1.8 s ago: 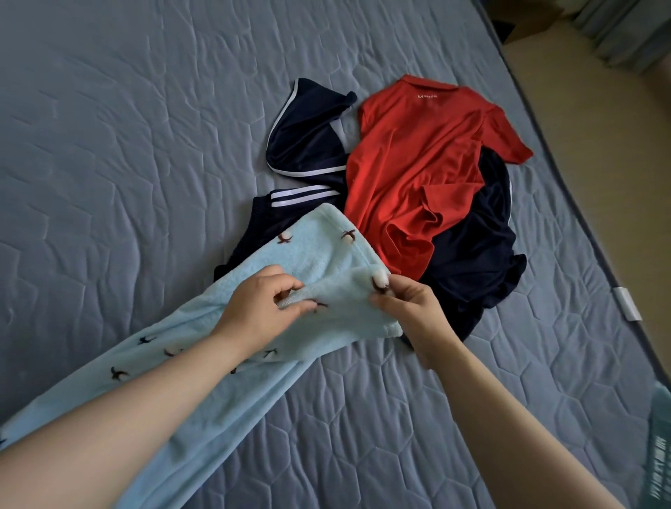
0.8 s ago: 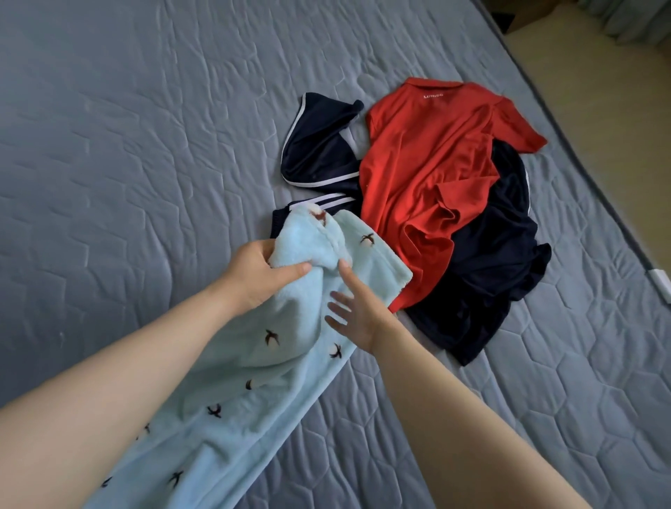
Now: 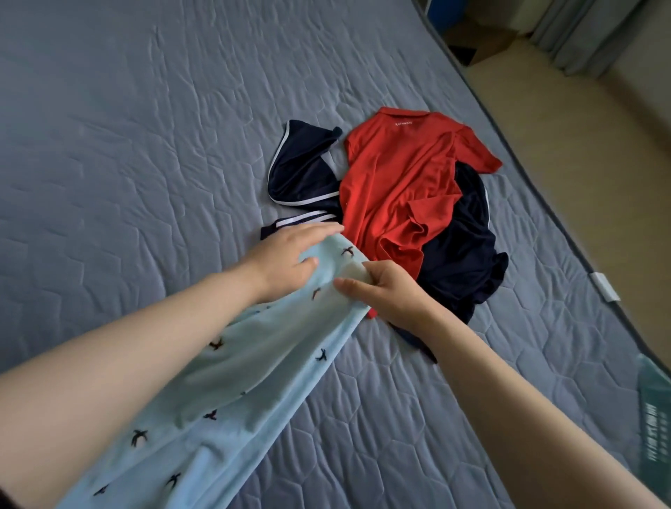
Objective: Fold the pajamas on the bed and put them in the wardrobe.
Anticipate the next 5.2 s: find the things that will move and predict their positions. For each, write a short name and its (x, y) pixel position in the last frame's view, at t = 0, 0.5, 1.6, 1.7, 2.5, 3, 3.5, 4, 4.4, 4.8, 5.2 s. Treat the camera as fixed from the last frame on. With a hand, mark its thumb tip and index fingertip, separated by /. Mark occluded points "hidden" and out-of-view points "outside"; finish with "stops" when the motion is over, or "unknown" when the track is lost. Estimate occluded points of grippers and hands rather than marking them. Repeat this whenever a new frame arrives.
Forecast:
light blue patterned fleece pajama pants: (225, 388) (245, 388) (223, 383) (223, 381) (195, 415) (175, 444) outside outside (245, 406) (248, 413) (215, 418)
left hand: (312, 256)/(341, 221) (346, 280)/(332, 290) (279, 215)/(278, 203) (290, 217)/(290, 210) (249, 233)/(266, 223) (269, 266)/(251, 265) (173, 262)/(178, 253) (157, 264)/(172, 254) (266, 275)/(255, 264) (247, 398)/(235, 371) (177, 347)/(173, 347)
right hand: (334, 280)/(352, 298) (352, 293)/(394, 308) (369, 297)/(395, 306) (372, 301)/(389, 304) (348, 324)/(367, 320) (370, 361)/(373, 353) (298, 475)/(312, 454) (284, 471)/outside (375, 304)/(383, 276) (352, 391)/(350, 401) (294, 393)/(294, 402)

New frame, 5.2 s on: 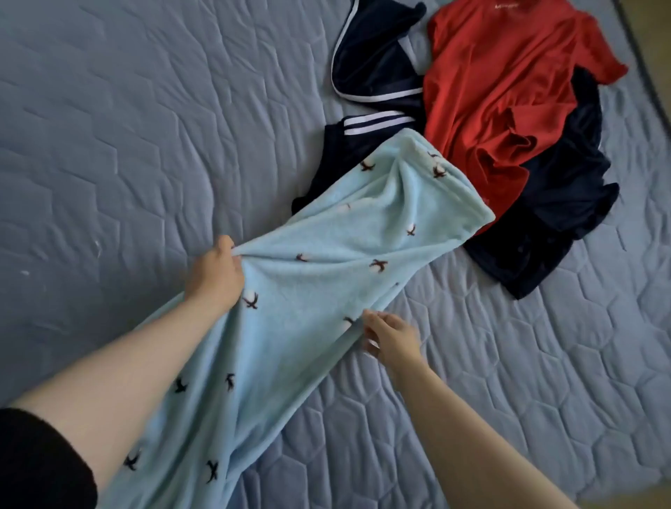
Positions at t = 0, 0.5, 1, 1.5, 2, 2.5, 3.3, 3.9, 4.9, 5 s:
light blue patterned fleece pajama pants: (278, 331) (261, 337) (227, 352) (208, 370) (202, 380) (190, 387) (269, 373) (341, 288) (345, 279) (335, 288)
left hand: (234, 252)/(228, 251) (230, 281)/(209, 282) (194, 435)/(159, 408) (152, 436)/(129, 446) outside/(135, 471) (169, 471)/(145, 468) (298, 303)/(295, 279) (364, 160)/(361, 172) (377, 175)/(357, 154) (359, 195)/(343, 175)
right hand: (363, 314)/(363, 323) (341, 327)/(340, 334) (237, 432)/(238, 445) (235, 450)/(237, 459) (216, 500)/(216, 503) (221, 476)/(218, 476) (376, 288)/(399, 286) (437, 215)/(440, 217) (469, 203)/(487, 205) (466, 216)/(489, 217)

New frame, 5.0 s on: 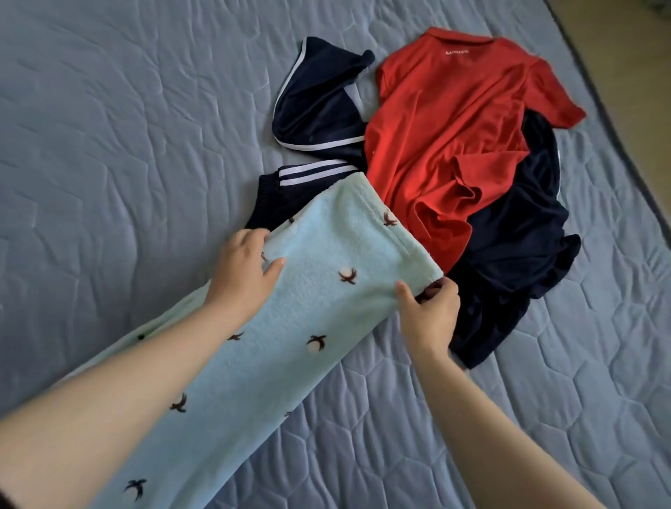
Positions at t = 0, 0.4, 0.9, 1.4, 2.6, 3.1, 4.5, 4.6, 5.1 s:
light blue patterned fleece pajama pants: (246, 367) (192, 394) (191, 388) (173, 441) outside outside outside outside outside
left hand: (280, 258)/(265, 234) (210, 317)/(190, 308) (177, 319)/(160, 317) (189, 373)/(185, 367) outside outside outside outside outside
right hand: (403, 278)/(431, 277) (362, 260)/(392, 216) (362, 254)/(393, 234) (345, 260)/(372, 257) (90, 393)/(96, 340) (63, 418)/(73, 405) outside outside outside/(85, 501)

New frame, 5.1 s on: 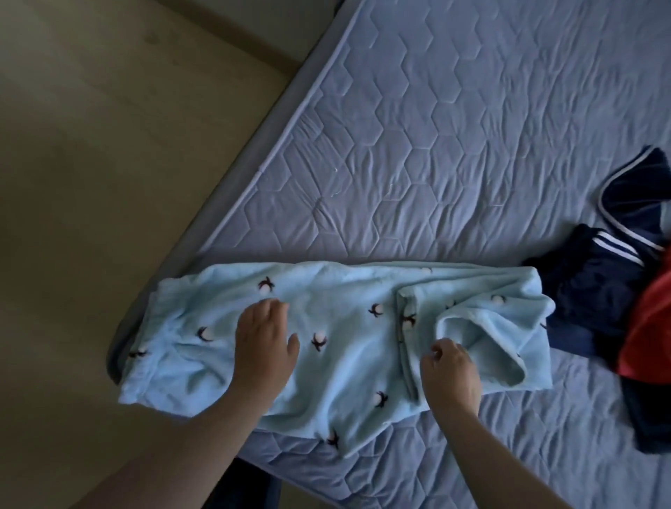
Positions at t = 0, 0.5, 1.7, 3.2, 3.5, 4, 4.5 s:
light blue patterned fleece pajama pants: (341, 346) (355, 334) (383, 335) (386, 348) (369, 349) (362, 353) (373, 349)
left hand: (290, 344)/(281, 319) (459, 337)/(445, 306) (469, 305)/(427, 308) (443, 333)/(397, 335) (400, 328)/(380, 334) (383, 320)/(381, 307) (379, 345)/(368, 327)
right hand: (435, 354)/(432, 351) (500, 366)/(510, 372) (506, 359)/(493, 370) (521, 374)/(528, 373) (514, 374)/(517, 377) (498, 375)/(507, 375) (532, 374)/(540, 356)

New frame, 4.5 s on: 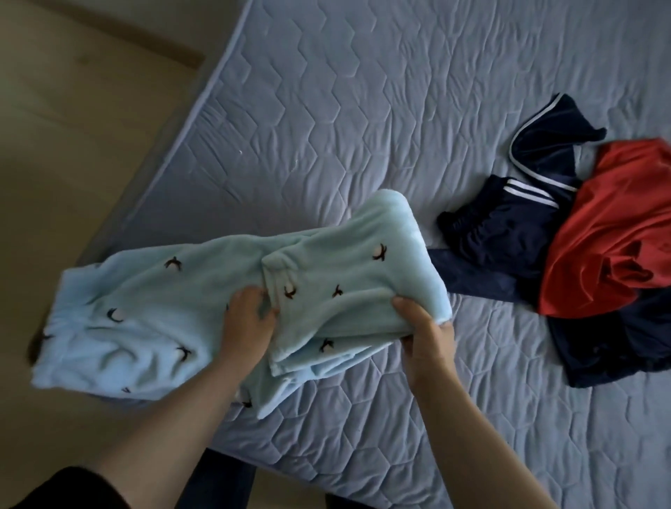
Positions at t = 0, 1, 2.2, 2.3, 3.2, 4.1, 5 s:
light blue patterned fleece pajama pants: (252, 304) (55, 331) outside hidden hidden hidden hidden
left hand: (273, 305)/(266, 291) (14, 336)/(21, 313) outside unknown
right hand: (395, 304)/(404, 287) (33, 383)/(57, 361) outside/(47, 107) outside unknown

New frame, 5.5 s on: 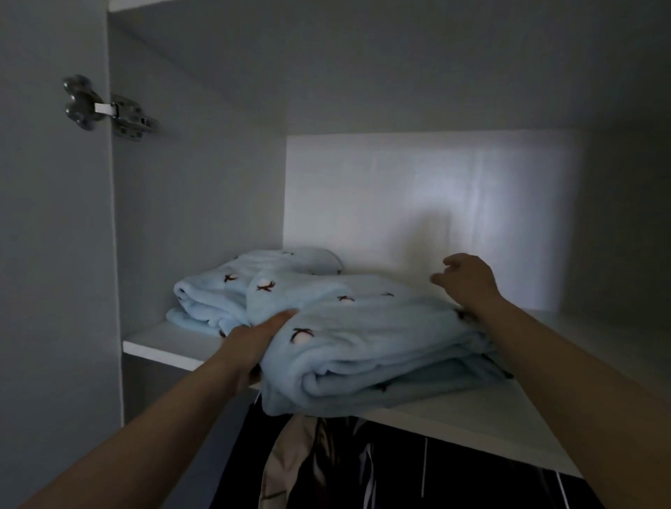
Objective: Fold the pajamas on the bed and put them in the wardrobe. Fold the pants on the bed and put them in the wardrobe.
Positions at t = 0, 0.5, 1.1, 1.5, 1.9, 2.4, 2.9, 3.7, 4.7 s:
light blue patterned fleece pajama pants: (367, 336) (373, 340) (354, 331) (354, 308) (362, 294) (362, 291) (362, 300) (362, 300) hidden
left hand: (290, 309)/(286, 324) (314, 341)/(264, 303) (323, 368)/(326, 312) (358, 338)/(331, 297) (366, 319)/(342, 288) (328, 309)/(325, 289) (290, 337)/(298, 328) outside unknown
right hand: (425, 276)/(441, 261) (356, 345)/(404, 324) (367, 361)/(387, 329) (382, 320)/(394, 297) (376, 296)/(392, 285) (385, 295)/(399, 291) (366, 324)/(375, 310) (170, 474)/(174, 459) unknown

